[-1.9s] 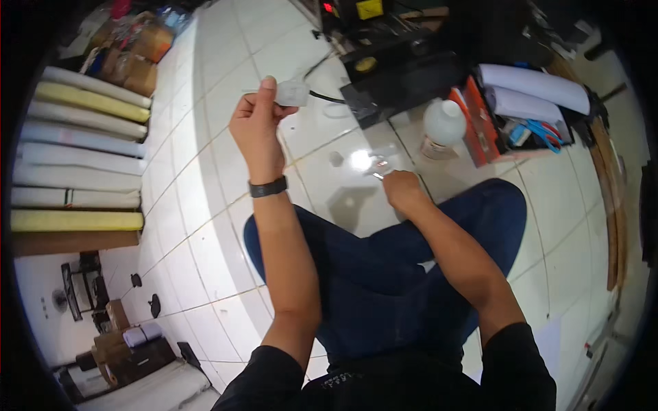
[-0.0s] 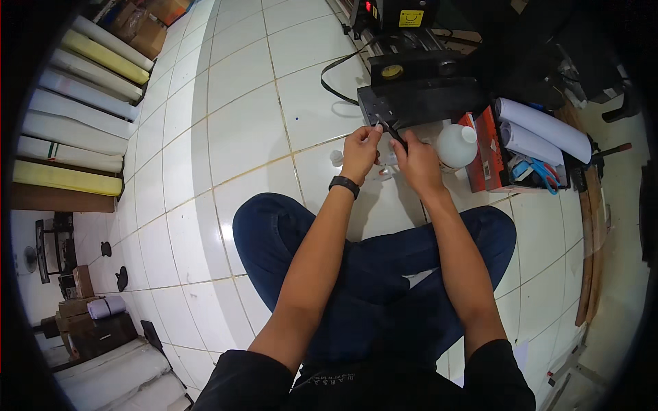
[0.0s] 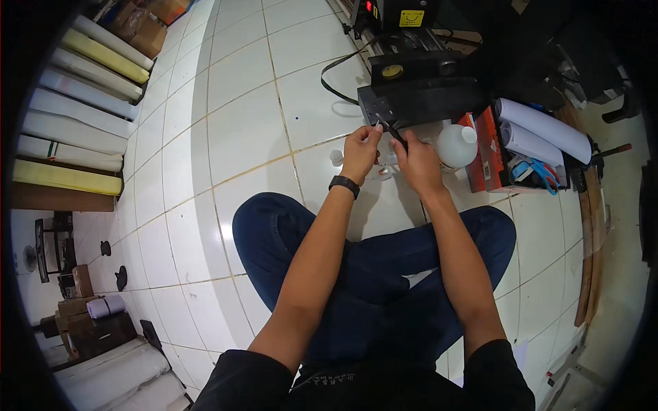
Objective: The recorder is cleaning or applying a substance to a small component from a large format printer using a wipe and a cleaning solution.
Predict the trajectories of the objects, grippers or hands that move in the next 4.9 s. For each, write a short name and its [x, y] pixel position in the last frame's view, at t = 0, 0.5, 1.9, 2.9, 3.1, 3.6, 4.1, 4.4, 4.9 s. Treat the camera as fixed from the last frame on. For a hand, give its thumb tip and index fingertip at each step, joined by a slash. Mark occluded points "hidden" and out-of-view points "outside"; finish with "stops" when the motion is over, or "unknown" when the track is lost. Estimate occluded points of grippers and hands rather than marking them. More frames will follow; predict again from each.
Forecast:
small translucent glue bottle: [376, 129] [376, 129] [383, 126] [366, 123] [351, 106] [341, 108] [380, 139] [384, 140] [394, 134]
small translucent glue bottle: [336, 158] [336, 158] [336, 158] [336, 158] [336, 158] [336, 158] [335, 152] [335, 148] [357, 130]
black utility knife: [397, 137] [394, 136] [383, 133] [393, 163] [388, 192] [398, 207] stops
left hand: [381, 126]/[382, 136] [380, 124]/[382, 137] [389, 122]/[381, 134] [369, 118]/[373, 137] [354, 100]/[357, 115] [352, 113]/[346, 102] [366, 140]/[350, 114] [342, 169]/[333, 146] [361, 136]/[352, 129]
right hand: [395, 142]/[405, 143] [396, 144]/[404, 143] [401, 139]/[407, 137] [396, 172]/[403, 167] [390, 203]/[394, 194] [401, 170]/[402, 161] [378, 148]/[376, 144] [385, 147]/[387, 139] [396, 144]/[397, 137]

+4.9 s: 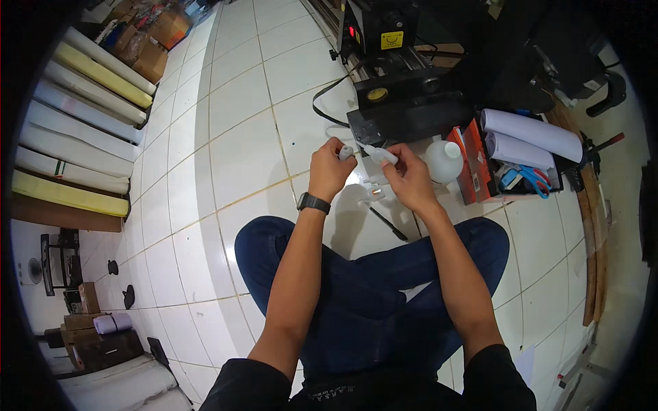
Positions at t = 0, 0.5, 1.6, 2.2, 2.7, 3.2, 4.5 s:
small translucent glue bottle: [381, 155] [392, 153] [439, 158] [455, 165] [456, 169] [457, 167] [438, 146]
small translucent glue bottle: [347, 153] [360, 150] [414, 174] [421, 181] [422, 182] [421, 181] [412, 172]
left hand: [351, 158]/[343, 153] [364, 156]/[359, 148] [420, 185]/[417, 171] [425, 193]/[424, 178] [426, 195]/[423, 179] [424, 194]/[422, 178] [415, 184]/[413, 170]
right hand: [383, 164]/[385, 158] [391, 157]/[394, 151] [497, 106]/[427, 91] [538, 128]/[455, 115] [545, 135]/[465, 137] [550, 138]/[474, 131] [504, 123]/[443, 111]

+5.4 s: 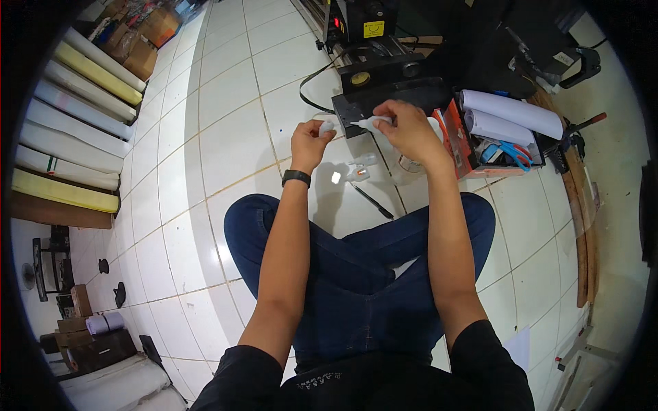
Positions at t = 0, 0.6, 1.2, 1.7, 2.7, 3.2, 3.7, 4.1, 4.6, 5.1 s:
small translucent glue bottle: [374, 123] [363, 142] [383, 160] [340, 148] [297, 112] [224, 81] hidden hidden hidden [312, 87]
small translucent glue bottle: [327, 127] [323, 159] [323, 160] stops
black utility knife: [372, 201] [372, 201] [372, 201] [372, 201] [364, 207] [363, 198] [365, 198] [363, 189] [370, 202] [378, 207]
left hand: [333, 133]/[326, 128] [327, 164]/[323, 159] [334, 168]/[318, 155] [348, 149]/[343, 138] [298, 115]/[303, 108] [228, 87]/[229, 82] unknown
right hand: [379, 119]/[380, 111] [370, 149]/[363, 144] [392, 158]/[384, 151] [390, 175]/[390, 166] [385, 213]/[382, 207] [383, 207]/[382, 203] [384, 206]/[381, 201] [383, 200]/[381, 197] [385, 207]/[382, 202] [387, 195]/[385, 191]

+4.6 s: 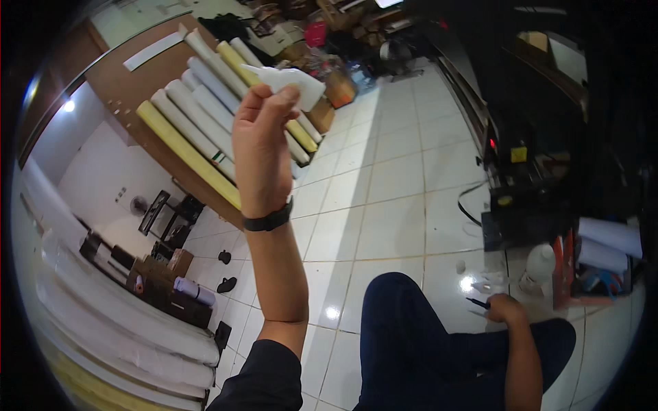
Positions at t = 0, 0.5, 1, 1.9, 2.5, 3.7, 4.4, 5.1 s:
small translucent glue bottle: [292, 87] [444, 201] [459, 234] [472, 262] [482, 267] [481, 290] [487, 303] [487, 303]
small translucent glue bottle: [462, 267] [462, 267] [462, 267] [462, 267] [462, 267] [462, 267] [456, 259] [489, 265]
thin white nozzle tip: hidden hidden hidden [492, 262] [495, 262] [503, 276] [502, 268] [501, 265]
left hand: [278, 93]/[272, 82] [442, 196]/[446, 192] [466, 236]/[467, 231] [480, 269]/[474, 268] [488, 271]/[483, 264] [474, 306]/[477, 293] [459, 262]/[449, 254] [489, 272]/[485, 265]
right hand: [491, 312]/[491, 308] [497, 302]/[496, 298] [501, 284]/[503, 278] [487, 265]/[486, 256] [496, 256]/[500, 276] [501, 278]/[504, 276] [500, 270]/[502, 266] [501, 268]/[502, 263]

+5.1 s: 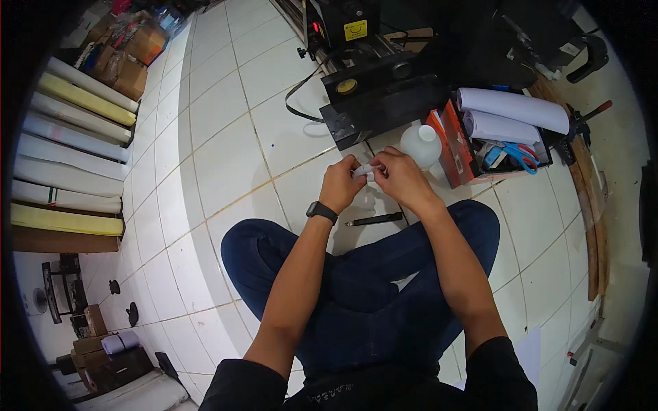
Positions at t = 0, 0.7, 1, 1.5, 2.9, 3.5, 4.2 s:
small translucent glue bottle: [361, 172] [357, 168] [356, 168] [362, 169] [329, 134] [271, 125] [239, 131]
left hand: [363, 177]/[356, 170] [363, 174]/[356, 168] [362, 175]/[354, 169] [367, 175]/[360, 170] [342, 142]/[335, 135] [272, 117]/[291, 119] [245, 124]/[267, 139]
right hand: [377, 170]/[376, 165] [370, 162]/[378, 163] [369, 159]/[379, 160] [369, 169]/[383, 167] [391, 207]/[400, 206] [439, 167]/[440, 164] [458, 183]/[458, 168]

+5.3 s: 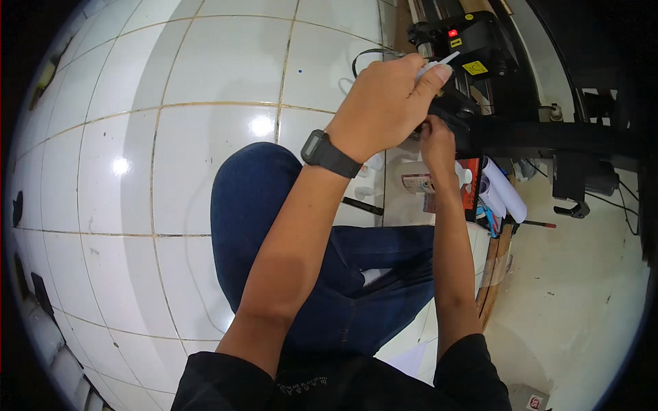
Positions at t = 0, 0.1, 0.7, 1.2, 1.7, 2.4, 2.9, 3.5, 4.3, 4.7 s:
small translucent glue bottle: [432, 68] [439, 72] [433, 76] [445, 60] [436, 78] [426, 48] [432, 52] [406, 50] [403, 60] [420, 67]
left hand: [447, 72]/[416, 89] [456, 77]/[424, 86] [451, 80]/[425, 81] [462, 71]/[438, 59] [458, 96]/[436, 76] [457, 57]/[430, 52] [456, 64]/[430, 50] [436, 54]/[411, 48] [429, 58]/[419, 51] [425, 67]/[425, 75]
right hand: [426, 124]/[425, 120] [433, 130]/[433, 128] [403, 149]/[406, 143] [410, 153]/[411, 150] [389, 150]/[393, 146] [429, 123]/[428, 116] [397, 133]/[399, 129] [385, 147]/[389, 144] [386, 184]/[391, 180] [364, 220]/[365, 211]

